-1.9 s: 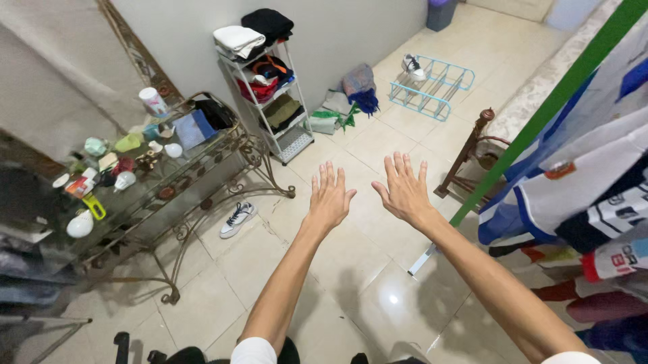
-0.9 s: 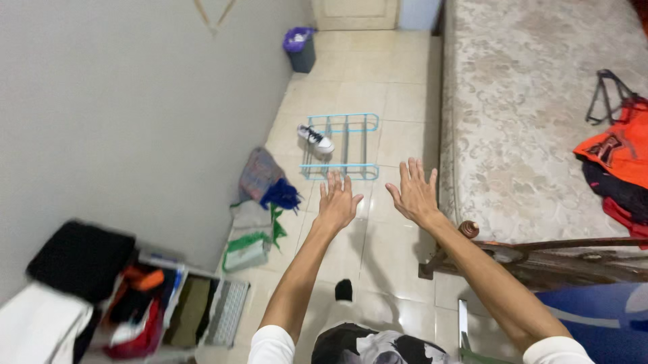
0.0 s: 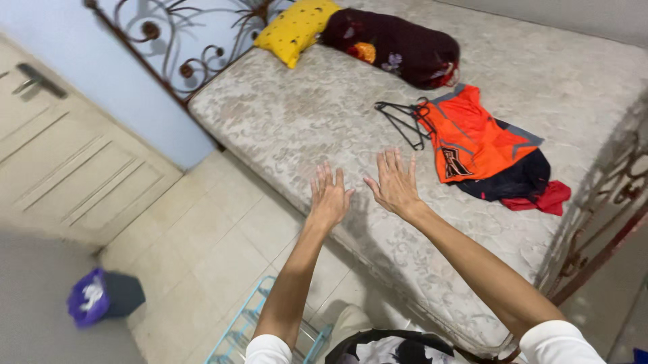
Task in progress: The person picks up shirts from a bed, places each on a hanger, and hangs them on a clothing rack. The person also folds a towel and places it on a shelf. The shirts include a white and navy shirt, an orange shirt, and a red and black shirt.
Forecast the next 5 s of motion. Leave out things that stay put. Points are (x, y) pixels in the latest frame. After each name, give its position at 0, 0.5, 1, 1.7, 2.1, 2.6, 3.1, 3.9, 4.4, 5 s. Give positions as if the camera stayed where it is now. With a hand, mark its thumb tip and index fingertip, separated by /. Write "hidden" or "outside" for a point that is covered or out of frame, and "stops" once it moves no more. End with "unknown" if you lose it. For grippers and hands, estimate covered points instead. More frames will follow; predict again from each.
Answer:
orange jersey shirt: (474, 136) (474, 136) (474, 136) (460, 134) (468, 152) (412, 90) (365, 53) (340, 50) (348, 41) (339, 33)
left hand: (353, 189)/(337, 166) (413, 160)/(418, 136) (439, 169)/(451, 152) (447, 166)/(451, 161) (476, 61)/(477, 58) (371, 12)/(382, 1) outside (310, 10)/outside outside outside
right hand: (366, 178)/(381, 151) (438, 151)/(460, 139) (458, 171)/(475, 165) (453, 173)/(459, 172) (499, 142)/(508, 134) (482, 51)/(487, 47) (416, 8)/(424, 12) outside outside outside

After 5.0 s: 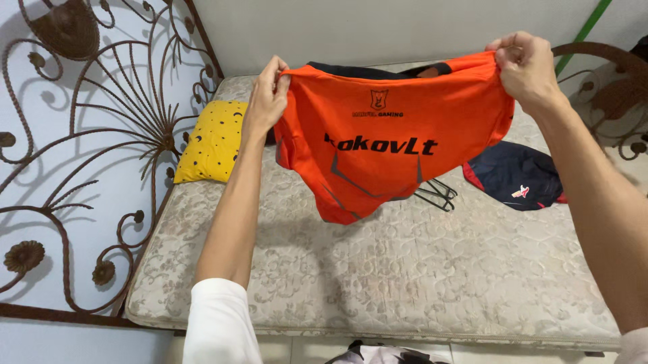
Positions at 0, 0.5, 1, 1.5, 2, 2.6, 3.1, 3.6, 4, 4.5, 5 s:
orange jersey shirt: (383, 136) (389, 153) (381, 136) (375, 144) (371, 171) (349, 169) (358, 175) (367, 179) (364, 227) (358, 250) (348, 243)
left hand: (286, 75)/(283, 75) (296, 90)/(282, 103) (279, 65)/(276, 80) (304, 91)/(287, 90) (332, 85)/(332, 105) (335, 73)/(340, 68) (306, 130)/(300, 123) (312, 135)/(311, 131) (286, 217)/(295, 215) (308, 196)/(310, 193) (319, 190)/(318, 187)
right hand: (501, 52)/(493, 53) (475, 40)/(475, 60) (473, 47)/(470, 57) (465, 63)/(468, 76) (409, 81)/(404, 88) (385, 177)/(379, 150) (438, 109)/(436, 107) (434, 147)/(436, 125) (465, 229)/(470, 227) (395, 186)/(394, 185) (383, 194)/(385, 194)

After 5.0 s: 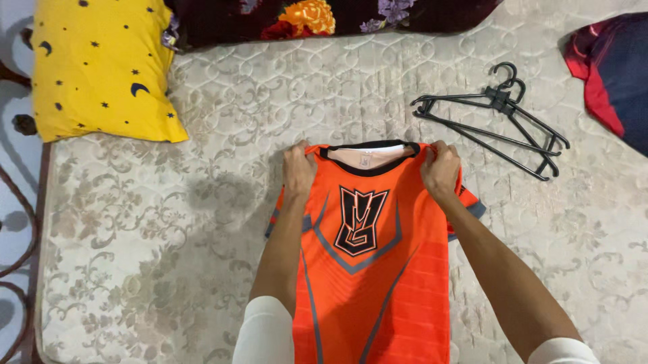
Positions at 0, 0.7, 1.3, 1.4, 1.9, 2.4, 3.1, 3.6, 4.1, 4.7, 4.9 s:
black plastic hanger: (493, 111) (485, 134) (394, 161) (390, 168) (411, 156) (381, 155) (350, 169) (340, 165) (341, 162) (351, 168) (371, 163)
left hand: (310, 151)/(308, 144) (349, 177)/(338, 152) (330, 154)/(334, 161) (323, 153)/(327, 162) (329, 162)/(334, 150) (336, 161)/(339, 156) (358, 179)/(359, 172) (354, 164)/(357, 160) (363, 161)/(368, 157) (328, 157)/(325, 147) (327, 157)/(323, 151)
right hand: (431, 150)/(433, 149) (460, 145)/(455, 141) (380, 186)/(377, 167) (386, 194)/(401, 136) (435, 173)/(435, 146) (408, 178)/(405, 143) (364, 199)/(369, 164) (401, 177)/(389, 173) (387, 175)/(385, 165) (378, 169)/(374, 161) (393, 158)/(391, 150)

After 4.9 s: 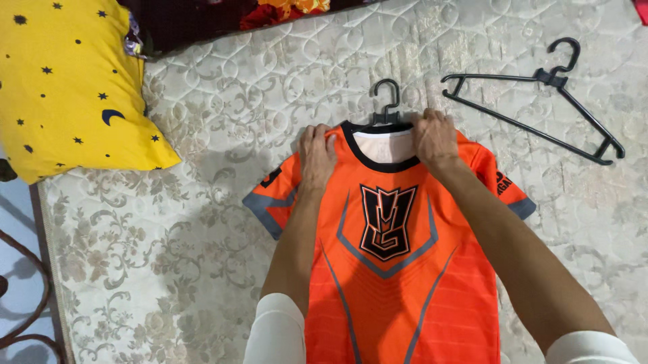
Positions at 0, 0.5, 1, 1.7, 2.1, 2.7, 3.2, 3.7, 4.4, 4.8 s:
orange jersey shirt: (393, 243) (396, 238) (427, 252) hidden hidden hidden hidden hidden hidden hidden
black plastic hanger: (386, 136) (396, 116) (461, 40) hidden hidden hidden hidden hidden hidden hidden
left hand: (333, 136)/(327, 129) (354, 116)/(347, 110) (344, 65)/(313, 47) unknown
right hand: (412, 126)/(410, 116) (422, 109)/(431, 102) (575, 51)/(572, 25) unknown

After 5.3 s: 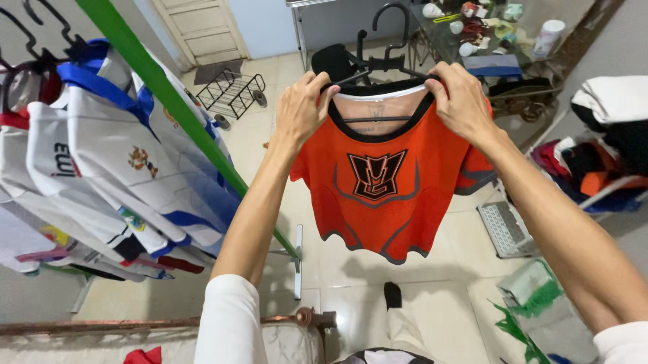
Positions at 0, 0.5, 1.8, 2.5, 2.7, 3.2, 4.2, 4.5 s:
orange jersey shirt: (380, 172) (353, 108) (215, 113) (84, 107) (52, 104) (1, 93) outside outside
black plastic hanger: (383, 89) (341, 38) (172, 57) (7, 76) outside outside outside outside
left hand: (337, 85)/(324, 86) (306, 35)/(299, 35) (140, 69)/(139, 59) outside outside outside outside outside
right hand: (430, 80)/(432, 77) (373, 17)/(369, 11) (186, 32)/(180, 29) (16, 63)/(5, 65) outside outside outside outside

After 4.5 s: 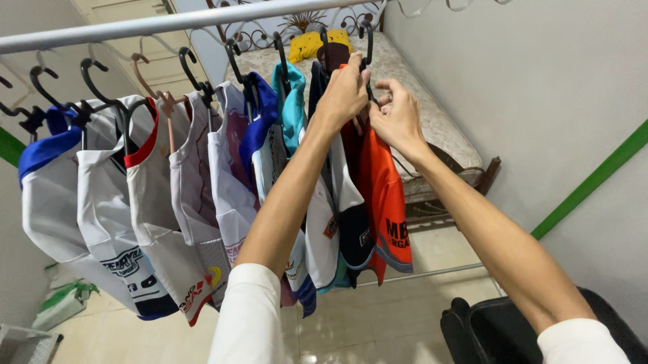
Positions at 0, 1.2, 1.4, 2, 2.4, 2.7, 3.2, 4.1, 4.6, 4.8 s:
black plastic hanger: (364, 86) (359, 114) (359, 114) hidden hidden hidden hidden hidden hidden hidden
left hand: (367, 72)/(361, 55) (301, 167)/(268, 135) (304, 206)/(270, 166) (172, 291)/(127, 262) (25, 319)/outside (6, 270)/outside (9, 182)/outside (108, 73)/(102, 59) (166, 50)/(169, 36) (189, 51)/(195, 37)
right hand: (374, 105)/(378, 85) (332, 169)/(340, 136) (324, 189)/(338, 151) (172, 291)/(181, 246) (22, 317)/(32, 268) (20, 252)/(38, 210) (20, 169)/(40, 141) (121, 62)/(140, 49) (180, 45)/(198, 37) (199, 49)/(217, 43)

